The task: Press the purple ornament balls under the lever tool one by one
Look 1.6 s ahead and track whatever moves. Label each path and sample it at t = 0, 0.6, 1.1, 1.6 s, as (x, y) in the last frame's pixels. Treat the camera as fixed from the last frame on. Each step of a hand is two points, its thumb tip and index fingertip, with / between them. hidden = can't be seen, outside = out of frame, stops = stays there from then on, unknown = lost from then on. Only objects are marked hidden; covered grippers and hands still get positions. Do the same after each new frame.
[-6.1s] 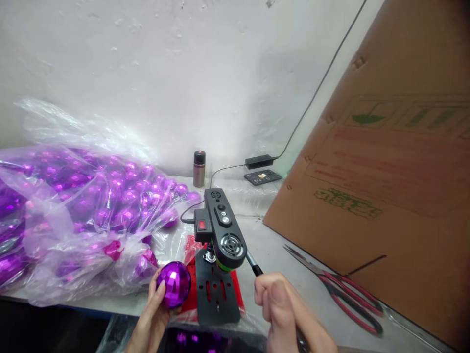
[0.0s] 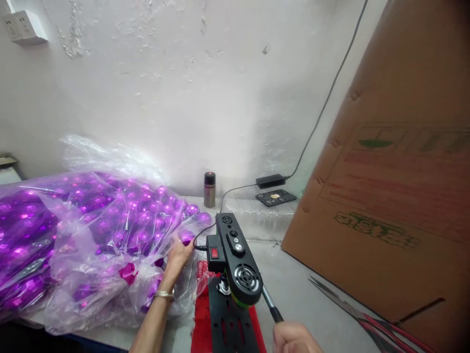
purple faceted ornament ball: (185, 239) (177, 310) (191, 343) (190, 331)
left hand: (192, 238)/(184, 234) (176, 301)/(166, 290) (178, 316)/(198, 321) (183, 310)/(186, 305)

